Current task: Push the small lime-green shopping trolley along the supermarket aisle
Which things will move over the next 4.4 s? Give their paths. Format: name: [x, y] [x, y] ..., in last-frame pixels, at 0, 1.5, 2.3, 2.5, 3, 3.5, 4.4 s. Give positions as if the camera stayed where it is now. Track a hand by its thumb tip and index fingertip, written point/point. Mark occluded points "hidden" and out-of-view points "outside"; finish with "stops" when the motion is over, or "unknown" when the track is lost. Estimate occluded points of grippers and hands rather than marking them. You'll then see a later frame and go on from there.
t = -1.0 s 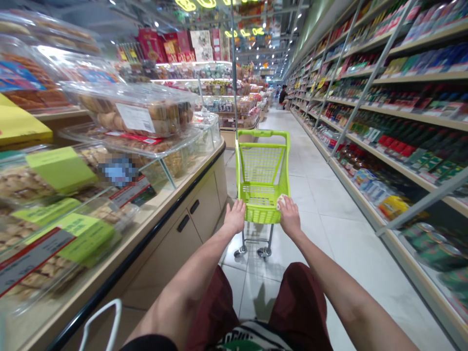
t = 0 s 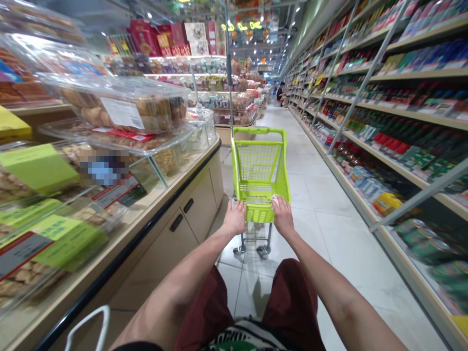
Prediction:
crumpled white wipe: [274, 200] [288, 205] [296, 204] [290, 206] [282, 219] [281, 221] [270, 212]
left hand: [245, 224]/[247, 204] [272, 214]/[279, 198] [271, 220]/[282, 201] [269, 223]/[276, 204] [270, 242]/[273, 223] [269, 238]/[272, 220] [259, 223]/[262, 208]
right hand: [278, 211]/[271, 202] [294, 216]/[288, 206] [298, 222]/[293, 208] [293, 225]/[285, 214] [285, 235]/[278, 225] [284, 234]/[277, 224] [272, 223]/[265, 214]

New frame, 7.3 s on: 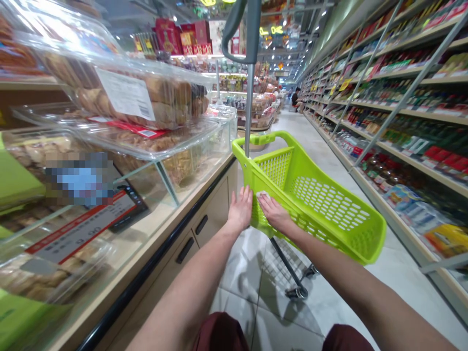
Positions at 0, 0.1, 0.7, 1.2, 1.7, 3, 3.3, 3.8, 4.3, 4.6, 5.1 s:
small lime-green shopping trolley: [302, 196] [303, 196] [303, 195] [303, 194] [306, 198] [306, 202] [307, 207] [314, 216] [324, 224] [330, 227] [334, 230]
crumpled white wipe: [261, 196] [259, 187] [245, 174] [265, 179] [291, 197] [365, 253] [390, 260] [358, 235] [342, 231] [325, 220] [324, 225]
left hand: [247, 205]/[251, 191] [244, 203]/[247, 189] [237, 203]/[241, 189] [247, 206]/[250, 190] [269, 218]/[272, 198] [303, 235]/[309, 211] [307, 241]/[317, 218] [299, 237]/[305, 213] [295, 239]/[302, 214] [286, 241]/[292, 212] [282, 239]/[289, 211]
right hand: [265, 208]/[256, 198] [263, 202]/[254, 193] [251, 188]/[242, 179] [269, 199]/[259, 187] [295, 219]/[286, 206] [372, 276]/[367, 251] [398, 277]/[390, 254] [366, 257]/[351, 237] [336, 245]/[331, 229] [332, 241]/[321, 223] [330, 240]/[319, 219]

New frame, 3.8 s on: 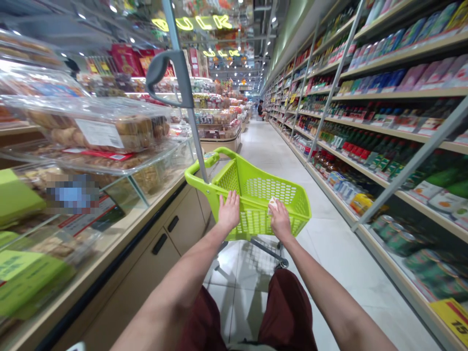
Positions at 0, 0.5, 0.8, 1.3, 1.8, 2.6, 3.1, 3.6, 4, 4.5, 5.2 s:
small lime-green shopping trolley: [249, 198] [252, 201] [254, 202] [255, 202] [254, 203] [257, 205] stops
crumpled white wipe: [273, 204] [262, 203] [252, 198] [251, 201] [232, 195] [225, 195] [233, 198] [231, 193] [238, 195] [244, 194] [228, 181]
left hand: [234, 211]/[239, 196] [229, 211]/[234, 196] [223, 213]/[227, 195] [219, 212]/[224, 195] [211, 212]/[216, 195] [213, 204]/[218, 186] [232, 191]/[231, 187] unknown
right hand: [277, 216]/[270, 206] [260, 212]/[257, 203] [256, 210]/[250, 200] [255, 209]/[248, 198] [236, 206]/[228, 194] [229, 202]/[221, 192] [235, 198]/[237, 190] [231, 201]/[232, 200] [236, 198]/[236, 194] [242, 193]/[242, 190] [248, 195]/[252, 186]

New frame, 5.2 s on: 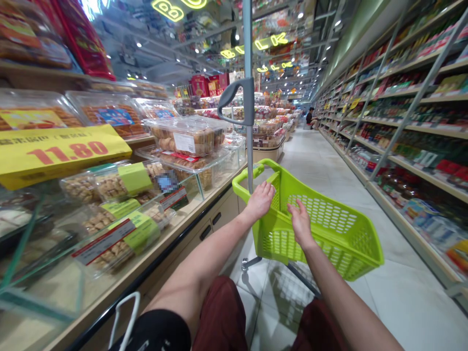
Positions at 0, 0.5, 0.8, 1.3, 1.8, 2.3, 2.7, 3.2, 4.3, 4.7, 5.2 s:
crumpled white wipe: [271, 190] [254, 200] [254, 202] [257, 203] [252, 199] [272, 194] [258, 196] hidden [279, 203] [274, 203] [273, 200]
left hand: [269, 199]/[273, 192] [269, 205]/[272, 203] [270, 207]/[273, 205] [273, 209]/[278, 206] [267, 205]/[271, 202] [267, 201]/[273, 197] [270, 206]/[275, 201] [266, 202]/[269, 198] [285, 203]/[287, 203] [276, 200]/[284, 205] [263, 205]/[268, 194]
right hand: [290, 207]/[296, 199] [311, 225]/[313, 215] [323, 235]/[321, 230] [319, 235]/[318, 227] [320, 235]/[318, 227] [320, 236]/[317, 229] [316, 234]/[313, 228] [313, 232]/[309, 226] [285, 203]/[285, 194] [272, 210]/[275, 195] [275, 208]/[272, 194]

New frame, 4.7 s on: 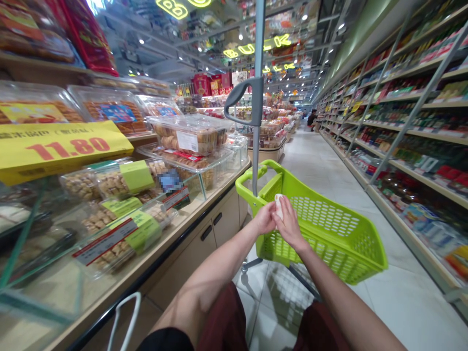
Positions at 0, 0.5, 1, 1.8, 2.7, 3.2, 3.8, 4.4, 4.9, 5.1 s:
small lime-green shopping trolley: [307, 223] [307, 223] [306, 223] [301, 221] [301, 222] [300, 221] [295, 219] stops
crumpled white wipe: [279, 205] [276, 201] [295, 214] [307, 223] [317, 230] [378, 261] [344, 244] [309, 229] [319, 233] [303, 226]
left hand: [280, 202]/[289, 207] [266, 207]/[272, 195] [266, 213]/[271, 203] [264, 215]/[270, 204] [280, 229]/[285, 214] [278, 229]/[285, 216] [278, 231]/[281, 216] [261, 224]/[267, 208] [258, 221]/[264, 207] [254, 220]/[259, 204]
right hand: [276, 212]/[279, 197] [279, 209]/[275, 196] [296, 226]/[290, 211] [313, 237]/[306, 223] [325, 247]/[316, 229] [378, 276]/[375, 255] [350, 260]/[345, 243] [316, 241]/[309, 225] [322, 243]/[318, 227] [309, 237]/[304, 223]

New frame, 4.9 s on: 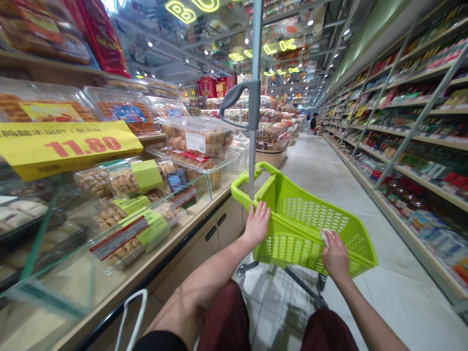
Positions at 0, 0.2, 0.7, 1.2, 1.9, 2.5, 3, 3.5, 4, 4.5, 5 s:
crumpled white wipe: [325, 236] [309, 229] [289, 218] [251, 193] [245, 173] [244, 168] [245, 186] [247, 192] [248, 189] [246, 163] [246, 160]
left hand: [264, 223]/[270, 208] [261, 221]/[265, 206] [258, 219]/[262, 204] [247, 213]/[249, 195] [253, 205]/[251, 187] [240, 202]/[236, 181] [238, 205]/[234, 185] [238, 205]/[235, 184] [241, 205]/[238, 184] [241, 201]/[237, 181] unknown
right hand: [328, 247]/[324, 231] [315, 240]/[310, 226] [296, 232]/[290, 216] [258, 202]/[249, 189] [251, 181]/[242, 177] [252, 177]/[241, 173] [252, 195]/[242, 190] [254, 203]/[244, 198] [257, 200]/[245, 194] [255, 176]/[244, 170] [254, 175]/[243, 167]

